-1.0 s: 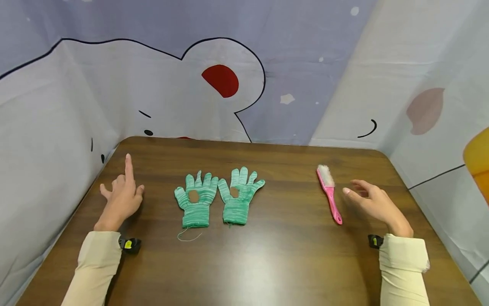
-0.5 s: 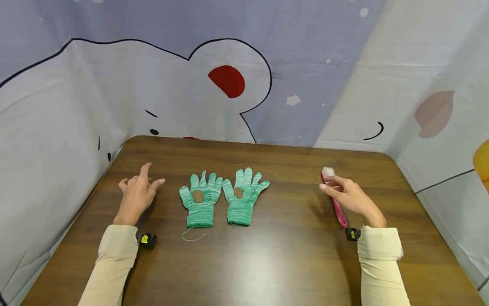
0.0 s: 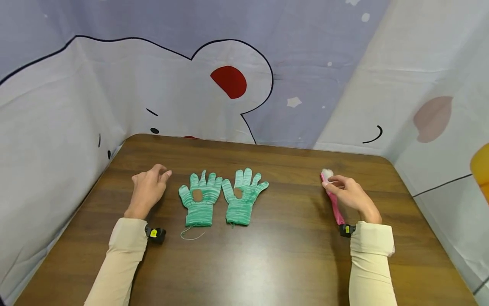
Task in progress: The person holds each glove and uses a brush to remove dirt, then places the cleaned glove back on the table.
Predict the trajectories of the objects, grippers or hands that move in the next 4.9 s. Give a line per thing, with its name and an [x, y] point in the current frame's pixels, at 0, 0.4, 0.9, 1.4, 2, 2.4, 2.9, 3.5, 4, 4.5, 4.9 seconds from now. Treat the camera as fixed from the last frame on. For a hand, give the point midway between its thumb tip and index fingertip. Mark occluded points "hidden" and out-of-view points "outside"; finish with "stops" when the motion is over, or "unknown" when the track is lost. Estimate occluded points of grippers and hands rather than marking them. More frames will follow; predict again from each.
pink brush with white bristles: [332, 196] [332, 196] [332, 196] [332, 195] [329, 196] [327, 196] [327, 197] [327, 196] [327, 197] [326, 189] [324, 176]
left hand: [171, 171] [196, 170] [226, 187] [237, 194] [239, 191] [237, 187] [239, 188] [240, 190] [241, 190] [239, 176] [242, 171]
right hand: [324, 181] [336, 187] [329, 196] [329, 201] [328, 199] [326, 199] [325, 198] [325, 197] [324, 198] [325, 194] [319, 182]

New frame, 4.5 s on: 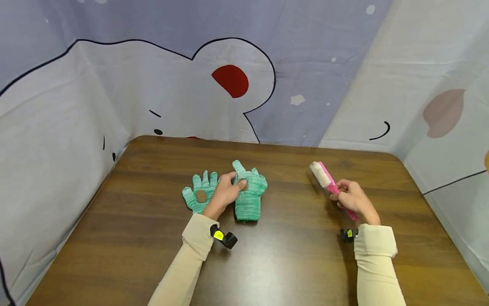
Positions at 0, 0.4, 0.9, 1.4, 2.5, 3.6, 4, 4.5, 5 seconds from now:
green knit glove with brown spot: [249, 192] [251, 190] [261, 184] [263, 179] [262, 184] [265, 188] [266, 188] [265, 190] [263, 191]
pink brush with white bristles: [332, 188] [330, 175] [332, 170] [333, 166] [344, 162] [317, 173] [295, 179] [284, 184] [281, 186]
left hand: [242, 176] [246, 171] [248, 175] [250, 176] [247, 176] [260, 179] [261, 178] [263, 178] [265, 177]
right hand: [331, 194] [325, 181] [326, 175] [326, 162] [337, 156] [314, 166] [292, 173] [277, 178] [274, 180]

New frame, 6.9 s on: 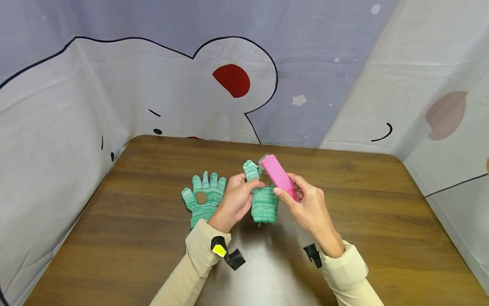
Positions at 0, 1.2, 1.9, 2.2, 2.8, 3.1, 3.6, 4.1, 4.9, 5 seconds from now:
pink brush with white bristles: [286, 188] [302, 179] [286, 186] [280, 189] [276, 193] [278, 191] [280, 191] [282, 189] stops
left hand: [264, 180] [254, 181] [258, 182] [263, 178] stops
right hand: [278, 182] [295, 176] [280, 185] [274, 188] [270, 190] [271, 189] [272, 187] [274, 186] stops

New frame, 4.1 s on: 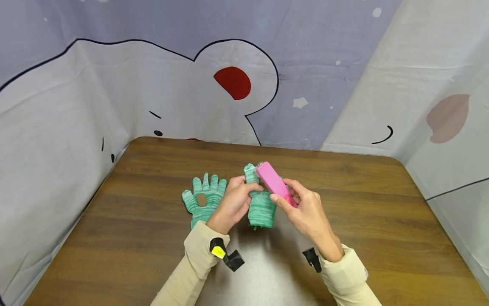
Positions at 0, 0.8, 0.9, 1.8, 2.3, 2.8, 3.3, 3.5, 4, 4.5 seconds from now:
pink brush with white bristles: [283, 192] [284, 191] [284, 191] [296, 184] [297, 184] [292, 187] [279, 194] [278, 194] [283, 191] [286, 189]
right hand: [275, 189] [277, 188] [277, 188] [290, 181] [290, 181] [286, 185] [272, 192] [272, 192] [277, 190] [279, 188]

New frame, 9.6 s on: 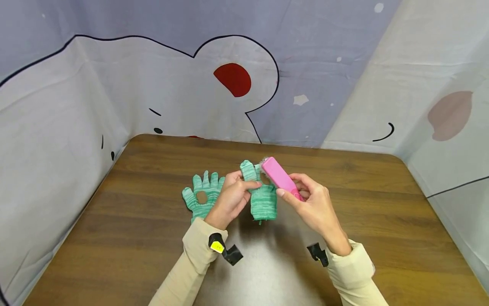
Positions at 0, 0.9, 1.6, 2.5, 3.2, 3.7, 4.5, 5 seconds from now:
pink brush with white bristles: [288, 187] [287, 187] [290, 186] [299, 181] [294, 181] [283, 188] [284, 186] [291, 186]
left hand: [260, 180] [260, 179] [258, 178] [252, 175] [255, 176] [259, 177] [254, 175] [251, 174]
right hand: [281, 186] [281, 186] [283, 184] [292, 181] [288, 182] [276, 187] [278, 187] [284, 185]

